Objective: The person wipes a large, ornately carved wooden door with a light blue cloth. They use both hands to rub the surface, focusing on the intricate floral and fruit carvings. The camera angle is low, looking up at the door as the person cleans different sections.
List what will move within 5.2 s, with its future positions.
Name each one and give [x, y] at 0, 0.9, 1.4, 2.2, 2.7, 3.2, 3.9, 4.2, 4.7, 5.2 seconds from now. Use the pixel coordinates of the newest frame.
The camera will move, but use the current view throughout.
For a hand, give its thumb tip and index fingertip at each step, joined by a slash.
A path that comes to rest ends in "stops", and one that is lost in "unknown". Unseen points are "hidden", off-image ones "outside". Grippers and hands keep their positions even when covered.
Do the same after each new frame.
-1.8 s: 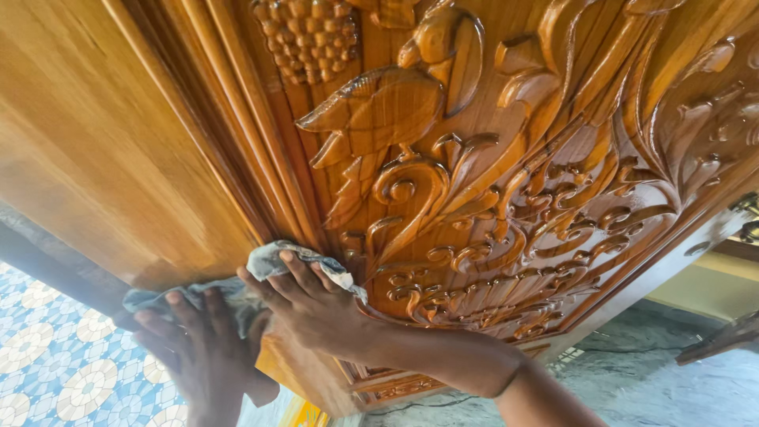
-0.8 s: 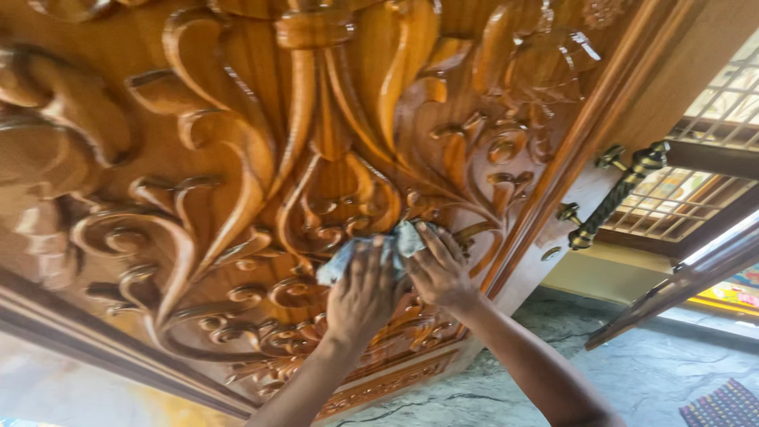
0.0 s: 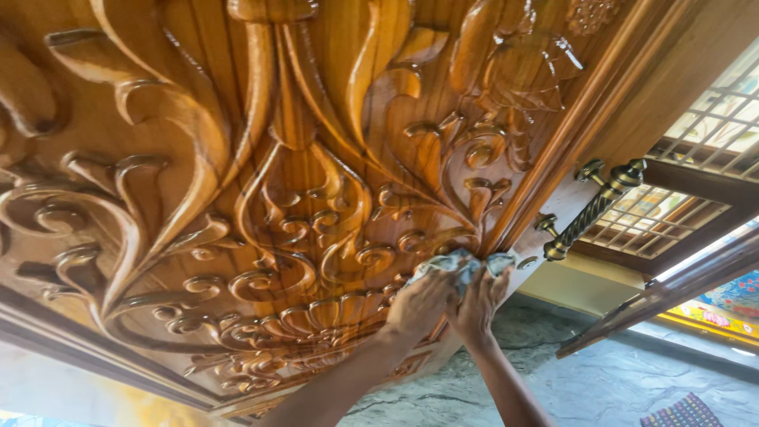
light blue cloth: [463, 268] [172, 346] [4, 401] [332, 332] [447, 306] [344, 351] [69, 384] outside outside outside
left hand: [431, 301]/[457, 272] [138, 405]/[137, 371] outside/[7, 409] [340, 366]/[334, 338] [431, 361]/[438, 315] [309, 402]/[321, 369] outside/[41, 400] outside unknown
right hand: [451, 289]/[484, 263] [175, 382]/[174, 340] outside/[1, 414] [350, 345]/[343, 341] [451, 329]/[455, 312] [359, 391]/[342, 362] [118, 395]/[49, 406] outside unknown

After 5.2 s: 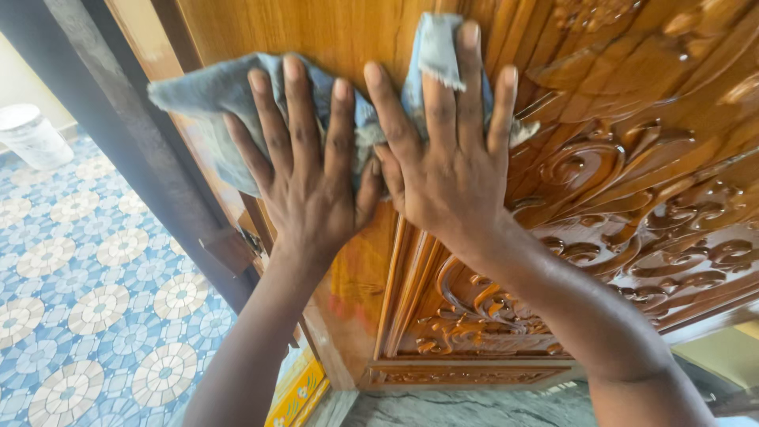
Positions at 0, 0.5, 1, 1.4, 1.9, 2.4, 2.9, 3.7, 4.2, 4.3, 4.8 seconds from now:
light blue cloth: [353, 125] [354, 260] [356, 316] [384, 281] [570, 41] [524, 187] [452, 284] [532, 290] [754, 48] [721, 83] [548, 263]
left hand: [373, 151]/[339, 81] [366, 278]/[349, 249] [362, 332]/[355, 310] [395, 300]/[388, 274] [625, 65]/outside [509, 218]/[516, 163] [450, 302]/[458, 276] [469, 306]/[496, 280] outside [727, 137]/outside [522, 290]/[546, 259]
right hand: [376, 144]/[374, 76] [369, 279]/[366, 243] [365, 327]/[361, 305] [399, 310]/[409, 281] [627, 35]/outside [547, 198]/[604, 150] [460, 295]/[476, 272] [583, 299]/[614, 291] outside [721, 96]/outside [541, 284]/[562, 248]

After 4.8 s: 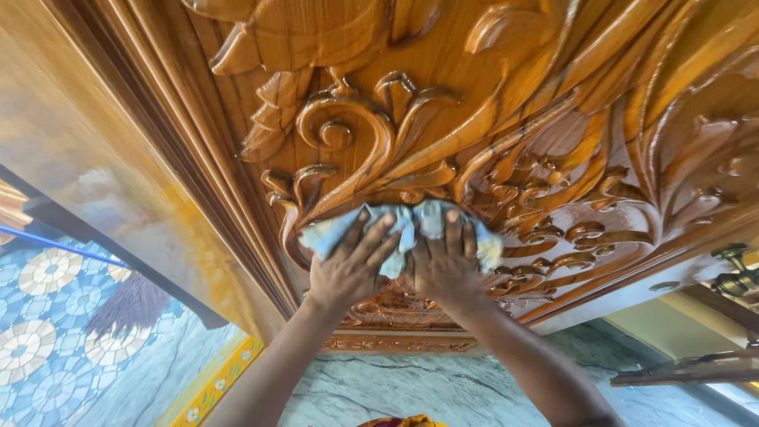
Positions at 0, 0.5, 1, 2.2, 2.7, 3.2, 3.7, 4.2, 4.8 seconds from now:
light blue cloth: [403, 234] [393, 294] [519, 216] [492, 265] [466, 297] [586, 223] outside [633, 235] [539, 305]
left hand: [381, 262]/[397, 230] [378, 321]/[386, 298] [506, 260]/[523, 218] [466, 293]/[493, 272] [438, 315]/[464, 301] [551, 264]/[570, 219] outside [605, 277]/[636, 238] [507, 327]/[533, 308]
right hand: [400, 256]/[413, 218] [404, 309]/[399, 292] [542, 239]/[608, 200] [497, 276]/[518, 253] [466, 307]/[478, 288] [592, 249]/[662, 228] outside [647, 237]/[704, 205] [540, 304]/[571, 293]

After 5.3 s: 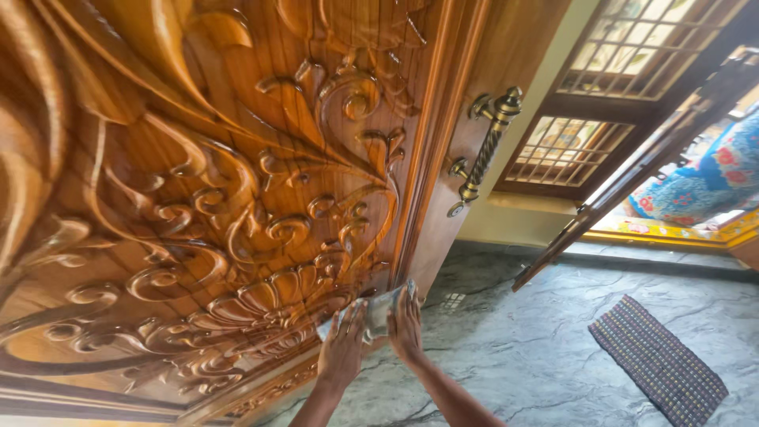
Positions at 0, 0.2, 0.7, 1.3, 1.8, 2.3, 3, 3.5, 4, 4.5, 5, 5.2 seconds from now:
light blue cloth: [375, 313] [379, 272] [386, 108] outside [448, 17] [278, 95] [321, 233] [353, 262] [453, 163] [419, 231] [389, 253] [374, 237]
left hand: [360, 346]/[363, 310] [362, 320]/[362, 279] [380, 303]/[368, 254] [460, 111]/[452, 22] [418, 91]/[437, 25] [323, 154]/[310, 104] [329, 306]/[322, 284] [349, 312]/[338, 278] [453, 233]/[445, 197] [394, 292]/[394, 261] [367, 303]/[355, 272] [379, 292]/[362, 257]
right hand: [389, 306]/[407, 279] [385, 254]/[413, 227] [386, 37]/outside outside outside [261, 75]/[295, 41] [262, 297]/[290, 229] [368, 242]/[378, 208] [452, 143]/[439, 139] [417, 231]/[433, 198] [382, 276]/[400, 236] [371, 257]/[381, 216]

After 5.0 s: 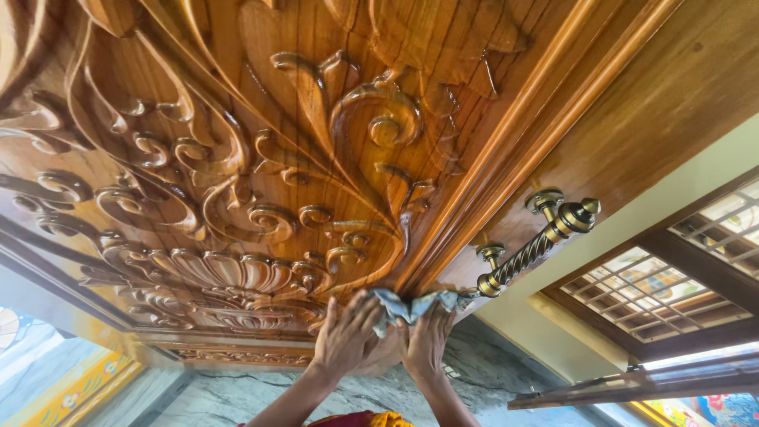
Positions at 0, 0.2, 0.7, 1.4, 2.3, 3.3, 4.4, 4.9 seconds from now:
light blue cloth: [415, 306] [416, 288] [417, 264] [377, 310] [343, 273] [268, 258] outside outside
left hand: [373, 335]/[378, 304] [393, 334]/[395, 297] [394, 302]/[400, 266] [367, 342]/[371, 311] [327, 310]/[322, 275] [238, 292]/[237, 253] outside outside
right hand: [400, 321]/[434, 298] [405, 303]/[433, 276] [403, 280]/[427, 255] [368, 327]/[383, 300] [349, 290]/[368, 265] [247, 281]/[260, 246] outside outside

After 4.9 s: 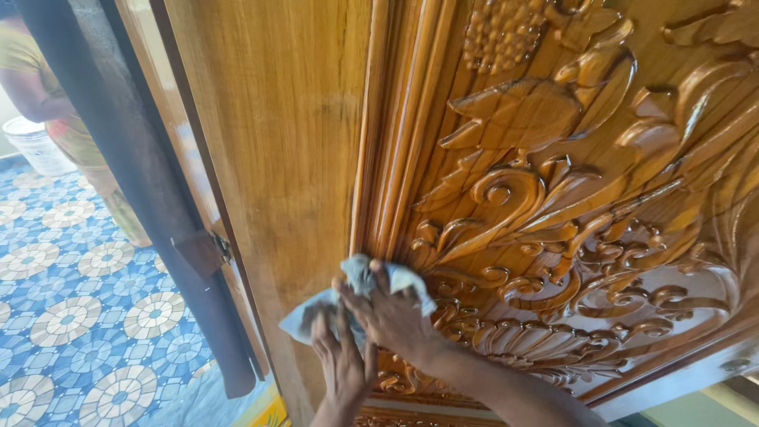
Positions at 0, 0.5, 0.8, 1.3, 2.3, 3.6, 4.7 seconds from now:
light blue cloth: [353, 299] [402, 63] [388, 96] [345, 251] [689, 116] outside outside
left hand: [372, 338]/[338, 308] [370, 100]/[341, 32] [384, 148]/[381, 74] [353, 283]/[341, 243] outside/[685, 87] outside [699, 262]/outside
right hand: [360, 312]/[343, 279] [424, 65]/outside [398, 143]/[410, 71] [393, 275]/[356, 254] outside outside outside

